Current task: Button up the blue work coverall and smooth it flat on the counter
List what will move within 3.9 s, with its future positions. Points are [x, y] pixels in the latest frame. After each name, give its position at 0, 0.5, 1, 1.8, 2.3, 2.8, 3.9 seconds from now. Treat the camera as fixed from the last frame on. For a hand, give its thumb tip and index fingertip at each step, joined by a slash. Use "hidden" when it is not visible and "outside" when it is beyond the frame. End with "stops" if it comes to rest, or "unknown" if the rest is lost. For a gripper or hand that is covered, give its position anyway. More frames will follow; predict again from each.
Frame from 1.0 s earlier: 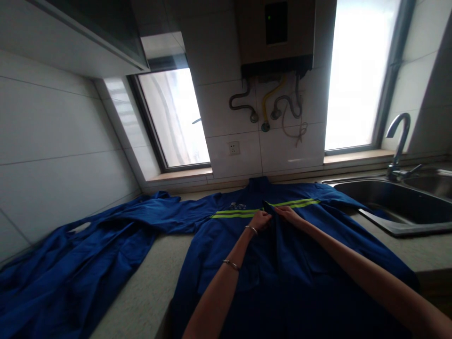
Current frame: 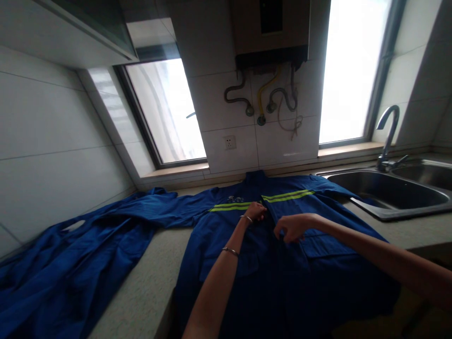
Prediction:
left hand: [266, 210]/[266, 214] [265, 208]/[265, 207] [266, 212]/[271, 202] [277, 211]/[276, 204] [283, 220]/[277, 205] [281, 221]/[276, 205] [273, 211]/[275, 207]
right hand: [289, 240]/[280, 244] [295, 260]/[294, 262] [295, 253]/[292, 255] [291, 223]/[281, 223] [307, 270]/[300, 267] unknown

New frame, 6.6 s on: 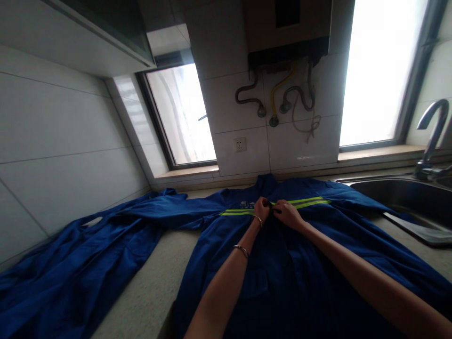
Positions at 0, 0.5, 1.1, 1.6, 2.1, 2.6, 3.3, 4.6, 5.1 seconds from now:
right hand: [276, 211]/[272, 211] [278, 208]/[274, 208] [281, 207]/[274, 200] [282, 206]/[275, 203] [279, 209]/[277, 207] [279, 207]/[277, 207] [280, 208]/[277, 207] [283, 215]/[283, 207] [288, 207]/[289, 202]

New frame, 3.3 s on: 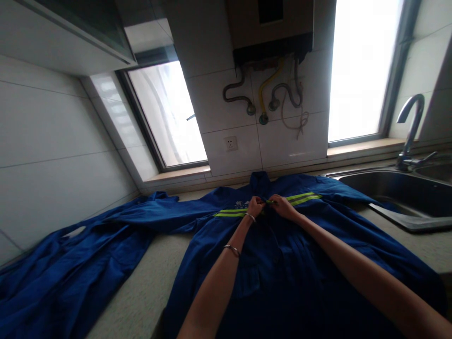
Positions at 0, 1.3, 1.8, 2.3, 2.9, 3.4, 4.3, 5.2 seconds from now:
right hand: [271, 205]/[268, 204] [275, 212]/[274, 205] [279, 205]/[279, 200] [273, 208]/[275, 208] [272, 225]/[279, 230] [277, 216]/[278, 220] [272, 227]/[271, 227] [276, 224]/[271, 221]

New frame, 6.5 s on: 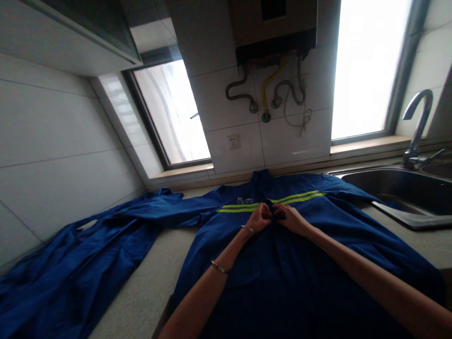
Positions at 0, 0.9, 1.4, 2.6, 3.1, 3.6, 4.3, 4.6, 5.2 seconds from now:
left hand: [273, 223]/[269, 212] [275, 221]/[270, 209] [272, 221]/[268, 211] [269, 222]/[275, 221] [269, 222]/[269, 227] [268, 219]/[271, 225] [273, 220]/[274, 219] stops
right hand: [279, 221]/[271, 207] [279, 221]/[269, 207] [278, 220]/[274, 211] [280, 216]/[275, 213] [279, 217]/[274, 216] [276, 218]/[271, 216] [277, 217]/[270, 212] [278, 218]/[271, 213] [279, 219]/[272, 215]

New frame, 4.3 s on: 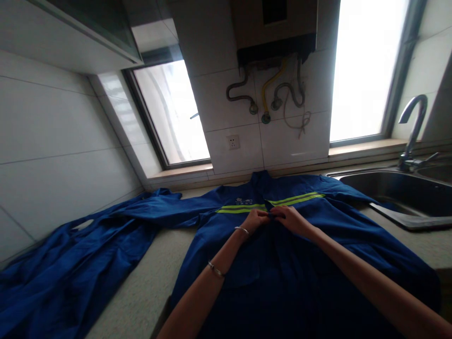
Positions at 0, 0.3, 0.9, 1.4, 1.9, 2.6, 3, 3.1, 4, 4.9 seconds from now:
left hand: [272, 221]/[274, 219] [271, 223]/[275, 220] [271, 224]/[275, 220] [273, 222]/[273, 220] [274, 219]/[272, 220] [274, 217]/[274, 221] [275, 216]/[269, 221] [274, 217]/[267, 221] [270, 219]/[270, 211] [266, 222]/[270, 216]
right hand: [276, 218]/[269, 213] [277, 218]/[270, 213] [278, 220]/[272, 215] [278, 220]/[273, 216] [278, 219]/[271, 214] [278, 219]/[272, 212] [276, 216]/[271, 212] [276, 217]/[271, 212] [279, 215]/[276, 208] [289, 247]/[288, 252]

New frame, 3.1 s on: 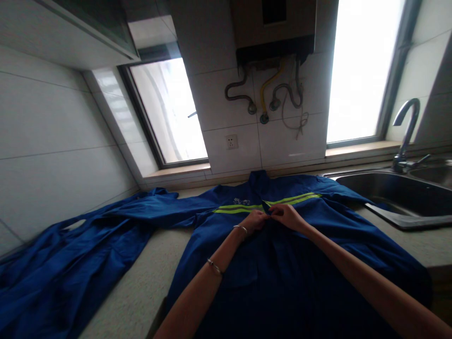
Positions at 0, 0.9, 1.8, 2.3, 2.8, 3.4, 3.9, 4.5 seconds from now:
blue work coverall with yellow stripes: [280, 250] [280, 254] [281, 258] stops
left hand: [272, 216]/[265, 221] [268, 219]/[268, 211] [264, 222]/[268, 216] [275, 260]/[277, 254] [275, 253]/[277, 254] [275, 249]/[279, 246] [277, 253]/[275, 241] [277, 254]/[272, 242]
right hand: [274, 217]/[269, 211] [277, 215]/[274, 208] [287, 246]/[286, 252] [287, 245]/[285, 249] [285, 248]/[282, 249] [284, 249]/[279, 245] [283, 252]/[276, 251] [289, 252]/[278, 245]

